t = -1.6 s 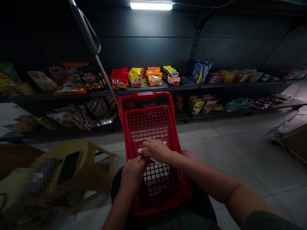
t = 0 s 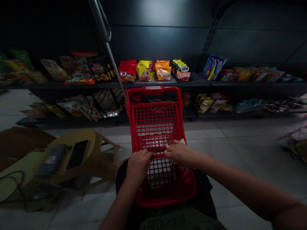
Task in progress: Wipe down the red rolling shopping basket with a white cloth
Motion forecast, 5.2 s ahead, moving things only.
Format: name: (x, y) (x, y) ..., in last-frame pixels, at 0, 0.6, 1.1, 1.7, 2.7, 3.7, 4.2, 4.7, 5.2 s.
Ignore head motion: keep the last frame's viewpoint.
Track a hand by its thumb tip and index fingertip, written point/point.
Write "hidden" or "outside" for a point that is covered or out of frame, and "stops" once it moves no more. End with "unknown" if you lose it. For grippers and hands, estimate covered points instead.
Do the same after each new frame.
red rolling shopping basket: (158, 146) (159, 149) (158, 146) (159, 145) (160, 147) (158, 144) (157, 144) (155, 127) (151, 123)
white cloth: (177, 147) (177, 154) (155, 121) (153, 113) (185, 143) (164, 116) (171, 120) (176, 161) (168, 159)
left hand: (151, 158)/(152, 156) (151, 158)/(153, 156) (149, 158)/(153, 156) (148, 159)/(153, 155) (151, 159)/(155, 156) (152, 158)/(155, 157) (152, 154)/(153, 154) (148, 136)/(149, 135) (168, 143)/(168, 136)
right hand: (168, 159)/(168, 159) (169, 147)/(166, 146) (153, 119)/(153, 118) (147, 104)/(147, 103) (180, 134)/(180, 132) (162, 116)/(161, 116) (170, 114)/(168, 110) (180, 152)/(177, 147) (169, 154)/(169, 147)

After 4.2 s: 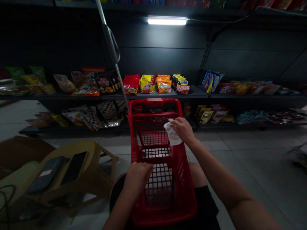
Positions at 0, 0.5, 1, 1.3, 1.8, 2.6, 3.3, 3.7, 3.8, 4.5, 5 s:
red rolling shopping basket: (157, 158) (155, 140) (152, 136) (149, 135) (148, 135) (147, 133) (153, 132) (155, 131) stops
white cloth: (172, 133) (177, 178) (169, 175) (167, 173) (171, 165) (158, 181) (153, 188) (150, 193) (152, 188) (173, 165) (170, 172)
left hand: (151, 169)/(153, 169) (148, 150)/(149, 148) (168, 157)/(169, 150) (165, 149)/(164, 142) (167, 157)/(166, 153) (169, 156)/(168, 158) (174, 156)/(172, 158) (175, 155)/(173, 156) (176, 155)/(173, 156) (176, 156)/(173, 157) (175, 157)/(172, 158)
right hand: (171, 127)/(169, 122) (181, 168)/(178, 163) (170, 170)/(170, 161) (169, 174)/(169, 168) (178, 163)/(179, 159) (160, 177)/(160, 173) unknown

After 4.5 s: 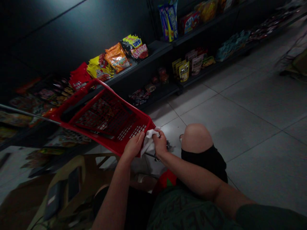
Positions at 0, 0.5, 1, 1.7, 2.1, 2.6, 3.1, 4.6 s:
red rolling shopping basket: (108, 119) (109, 119) (107, 120) (107, 121) (108, 120) (108, 122) (109, 128) (122, 116)
white cloth: (149, 141) (148, 148) (146, 160) (146, 155) (138, 170) (155, 139) (155, 140) (133, 145)
left hand: (144, 133)/(146, 134) (143, 134)/(146, 135) (143, 135)/(146, 135) (143, 137)/(146, 137) (143, 137)/(145, 136) (142, 142)/(145, 139) (137, 158)/(141, 154) (128, 137)/(133, 131)
right hand: (152, 134)/(153, 131) (152, 139)/(151, 136) (148, 151)/(147, 147) (150, 141)/(151, 139) (141, 159)/(142, 156) (157, 134)/(158, 131) (154, 134)/(154, 135) (134, 147)/(132, 141)

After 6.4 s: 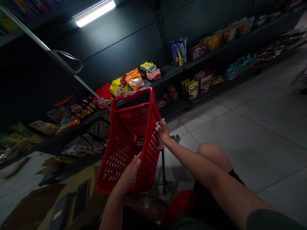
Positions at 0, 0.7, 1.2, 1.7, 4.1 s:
white cloth: (160, 131) (152, 137) (157, 142) (158, 142) (152, 145)
left hand: (140, 159)/(144, 152) (139, 154)/(141, 148) (137, 152)/(141, 147) (138, 152)/(141, 147) (135, 155)/(137, 147)
right hand: (157, 128)/(156, 123) (151, 144)/(151, 139) (154, 142)/(153, 139) (156, 146)/(153, 143) (152, 146)/(152, 138)

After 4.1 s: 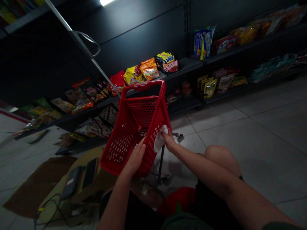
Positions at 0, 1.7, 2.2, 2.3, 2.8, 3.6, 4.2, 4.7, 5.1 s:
red rolling shopping basket: (139, 127) (142, 126) (141, 126) (142, 126) (144, 125) (144, 121) (144, 120) (145, 120) (146, 123)
white cloth: (160, 138) hidden hidden (172, 133) (162, 150) (151, 169) (154, 163) (147, 171) (164, 135)
left hand: (144, 144)/(147, 137) (146, 146)/(149, 141) (147, 146)/(149, 140) (147, 146)/(150, 141) (149, 143)/(151, 137) (148, 141)/(151, 135) (149, 139)/(151, 134) (149, 140)/(152, 135) (152, 143)/(154, 137)

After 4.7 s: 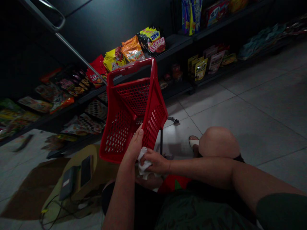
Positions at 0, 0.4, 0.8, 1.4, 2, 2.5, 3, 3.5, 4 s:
red rolling shopping basket: (133, 110) (135, 113) (138, 113) (139, 114) (138, 116) (138, 115) (139, 112) (138, 111) (138, 109)
white cloth: (143, 161) (157, 122) (161, 119) (167, 118) (170, 119) (167, 125) (160, 146) (151, 161) (151, 159)
left hand: (141, 130)/(144, 124) (144, 133)/(147, 126) (146, 134)/(147, 127) (146, 137)/(147, 130) (145, 138)/(146, 132) (146, 137)/(146, 130) (145, 135)/(146, 129) (144, 134)/(146, 127) (142, 132)/(145, 126)
right hand: (144, 169)/(142, 166) (156, 128)/(155, 121) (161, 117)/(162, 113) (168, 113)/(168, 109) (171, 114)/(171, 112) (169, 120)/(169, 118) (159, 140)/(159, 137) (152, 150)/(153, 145) (151, 161)/(149, 160)

